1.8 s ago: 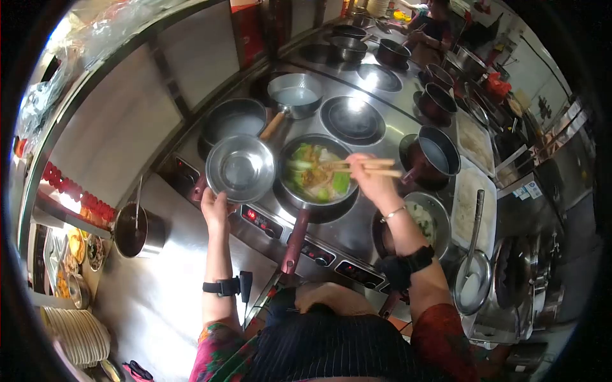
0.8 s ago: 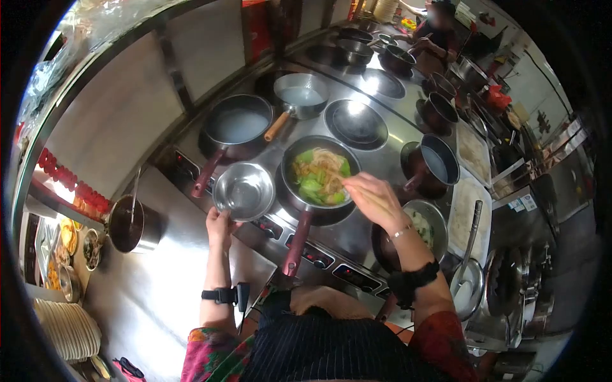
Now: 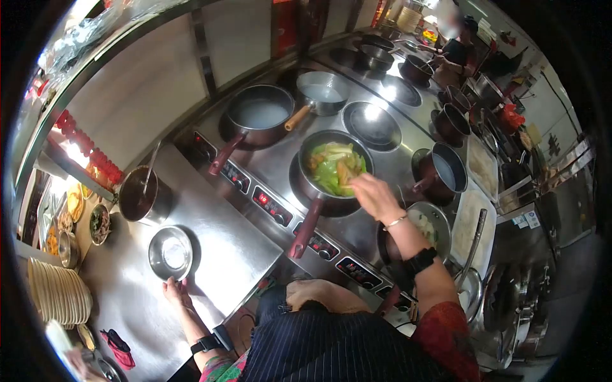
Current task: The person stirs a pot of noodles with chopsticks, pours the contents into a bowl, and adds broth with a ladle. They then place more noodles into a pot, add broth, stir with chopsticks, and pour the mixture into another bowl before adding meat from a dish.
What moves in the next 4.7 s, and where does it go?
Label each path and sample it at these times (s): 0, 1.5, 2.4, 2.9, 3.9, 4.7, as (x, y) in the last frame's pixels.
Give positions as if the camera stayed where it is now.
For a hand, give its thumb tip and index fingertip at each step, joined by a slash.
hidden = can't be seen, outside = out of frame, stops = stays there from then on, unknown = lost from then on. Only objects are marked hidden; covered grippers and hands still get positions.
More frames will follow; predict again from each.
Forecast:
small steel bowl: (171, 253) hidden (150, 257) stops
maroon saucepan with silver interior: (425, 232) (434, 243) (367, 342) outside outside (85, 361)
pair of long wooden chopsticks: (356, 181) (360, 224) stops
pair of long wooden chopsticks: hidden (423, 278) (426, 305) (265, 340) (125, 310) (116, 313)
left hand: (171, 276)/(171, 277) (409, 274)/(410, 284) (345, 371)/(342, 368) outside outside (129, 376)/(127, 378)
right hand: (356, 188)/(354, 185) (421, 287)/(420, 280) (452, 296)/(443, 296) (286, 328)/(275, 331) (129, 293)/(127, 301) (111, 310)/(115, 312)

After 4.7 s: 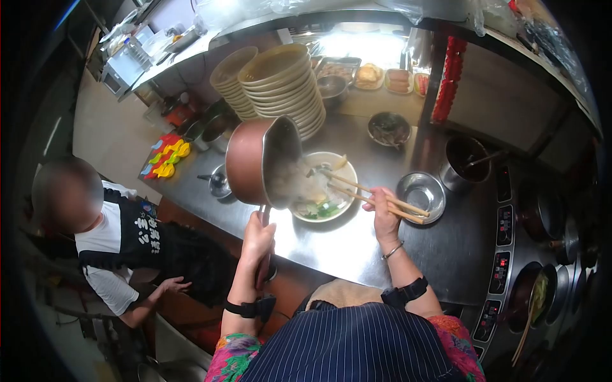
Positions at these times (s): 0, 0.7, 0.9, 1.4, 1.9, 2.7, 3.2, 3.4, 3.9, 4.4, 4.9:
maroon saucepan with silver interior: (265, 162) (249, 194) (269, 187) (300, 166) (269, 169) (178, 259) (166, 247) (170, 226) (169, 201) (142, 227) outside
pair of long wooden chopsticks: (377, 196) (378, 195) (383, 198) (391, 212) (402, 201) (276, 313) (295, 298) (308, 286) (314, 292) (321, 304) outside
left hand: (274, 222)/(266, 220) (259, 229)/(269, 229) (265, 226)/(272, 229) (281, 227)/(274, 223) (266, 229)/(260, 222) (247, 286)/(250, 278) (250, 269)/(249, 260) (250, 249)/(247, 241) (248, 234)/(244, 229) (240, 242)/(240, 232) outside
right hand: (380, 189)/(372, 192) (376, 187)/(374, 188) (377, 191)/(377, 192) (370, 202)/(369, 198) (383, 189)/(383, 186) (324, 315)/(318, 303) (322, 291)/(316, 284) (327, 276)/(323, 269) (328, 277)/(322, 270) (358, 308)/(351, 296) outside

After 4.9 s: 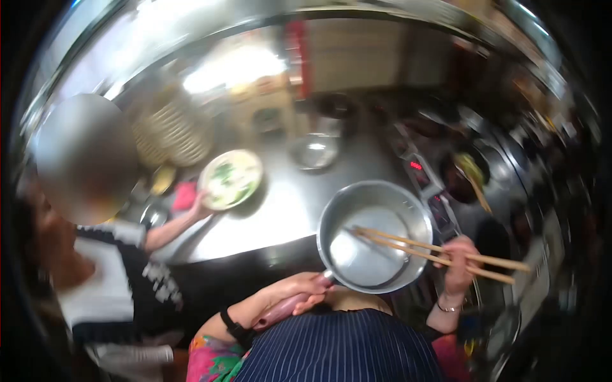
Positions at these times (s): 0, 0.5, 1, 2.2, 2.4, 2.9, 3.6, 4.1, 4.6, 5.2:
dark saucepan with vegetables and noodles: (468, 175) (468, 175) (468, 175) (468, 175) (468, 175) (468, 175) (468, 175) (468, 175) (468, 175) (461, 163)
maroon saucepan with silver interior: (374, 236) (512, 236) (512, 229) (500, 158) (500, 158) (500, 158) (500, 158) (500, 158) (500, 158) (507, 211)
pair of long wooden chopsticks: (480, 196) (480, 196) (480, 196) (485, 175) (479, 167) (502, 178) (469, 184) (476, 181) (499, 251) (499, 251)
pair of long wooden chopsticks: (438, 254) (496, 274) (496, 248) (470, 180) stops
left hand: (325, 289)/(330, 291) (458, 258)/(456, 264) (482, 249)/(479, 252) (448, 178)/(444, 178) (447, 179)/(444, 178) (447, 179)/(444, 179) (447, 179)/(444, 179) (446, 179)/(443, 180) (446, 179)/(444, 181) (451, 179)/(452, 183)
right hand: (458, 248)/(445, 252) (509, 261)/(507, 259) (500, 261)/(503, 256) (485, 161)/(484, 160) (484, 160)/(483, 159) (500, 156)/(500, 156) (475, 167)/(476, 163) (482, 165)/(485, 162) (494, 199)/(493, 196) (480, 236)/(470, 234)

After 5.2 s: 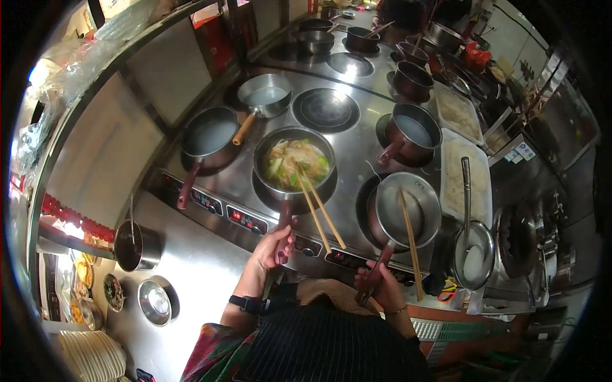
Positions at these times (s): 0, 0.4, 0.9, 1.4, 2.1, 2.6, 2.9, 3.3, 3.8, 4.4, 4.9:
dark saucepan with vegetables and noodles: (295, 163) (297, 165) (330, 202) (399, 211) (406, 204) stops
maroon saucepan with silver interior: (405, 211) (410, 214) (441, 200) (478, 188) (334, 174) (296, 163) (291, 159) stops
left hand: (288, 227)/(296, 223) (294, 230)/(299, 228) (320, 281)/(320, 278) (389, 277)/(385, 276) (348, 260)/(353, 260) (307, 258)/(310, 257) (332, 279)/(334, 275) (349, 268)/(346, 273) (351, 264)/(337, 272) (280, 294)/(284, 296) (215, 200)/(210, 196)
right hand: (384, 265)/(368, 266) (387, 273)/(386, 268) (434, 285)/(430, 276) (480, 294)/(472, 278) (347, 257)/(343, 250) (294, 225)/(295, 222) (322, 266)/(320, 250) (400, 330)/(389, 320) (410, 314)/(403, 309) (363, 298)/(353, 295) (330, 269)/(323, 268)

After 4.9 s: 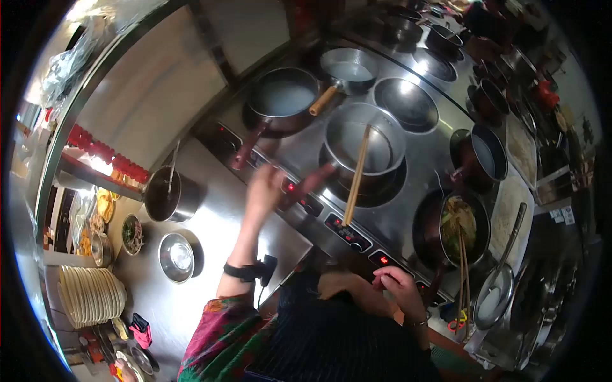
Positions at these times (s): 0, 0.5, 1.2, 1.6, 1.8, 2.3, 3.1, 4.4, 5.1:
maroon saucepan with silver interior: (364, 142) (364, 142) (364, 142) (364, 142) (366, 148) (366, 148) stops
long steel ladle: (503, 263) (503, 263) (503, 263) (503, 263) (503, 263) (503, 263) (503, 263) (502, 257) (478, 340)
left hand: (282, 173)/(275, 166) (205, 130)/(208, 129) (219, 132)/(229, 138) (217, 133)/(233, 134) (216, 136)/(230, 137) (247, 145)/(249, 137) (255, 142)/(256, 140) (254, 281)/(235, 264) (310, 244)/(303, 226)
right hand: (383, 278)/(376, 275) (375, 263)/(369, 260) (366, 259)/(362, 258) (339, 239)/(333, 237) (324, 221)/(313, 222) (327, 219)/(319, 218) (344, 229)/(339, 236) (501, 256)/(497, 248) (477, 332)/(473, 337)

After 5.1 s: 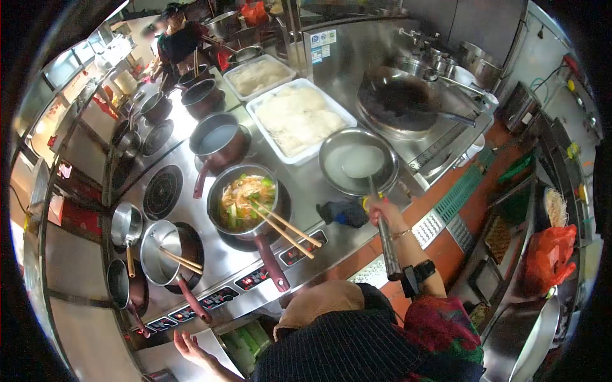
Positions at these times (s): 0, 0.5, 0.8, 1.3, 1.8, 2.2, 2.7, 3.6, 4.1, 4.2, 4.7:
long steel ladle: (376, 205) (378, 219) (383, 214) (385, 221) (244, 291) (158, 301) (161, 290) (176, 279) (162, 270) (155, 275) (268, 245)
left hand: (183, 335)/(176, 331) (185, 334)/(180, 330) (188, 336)/(184, 331) (190, 338)/(187, 334) (194, 327)/(189, 323) (207, 334)/(205, 329) (212, 352)/(211, 348) (213, 345)/(210, 340) (217, 341)/(215, 336) (218, 341)/(216, 336) (238, 327)/(237, 323)
right hand: (371, 201)/(375, 208) (373, 217)/(374, 221) (383, 203)/(384, 210) (394, 195)/(388, 197) (333, 229)/(310, 233) (191, 273)/(183, 281) (173, 281)/(179, 281) (185, 278)/(189, 272) (175, 277)/(178, 268) (168, 276)/(171, 272) (316, 193)/(310, 197)

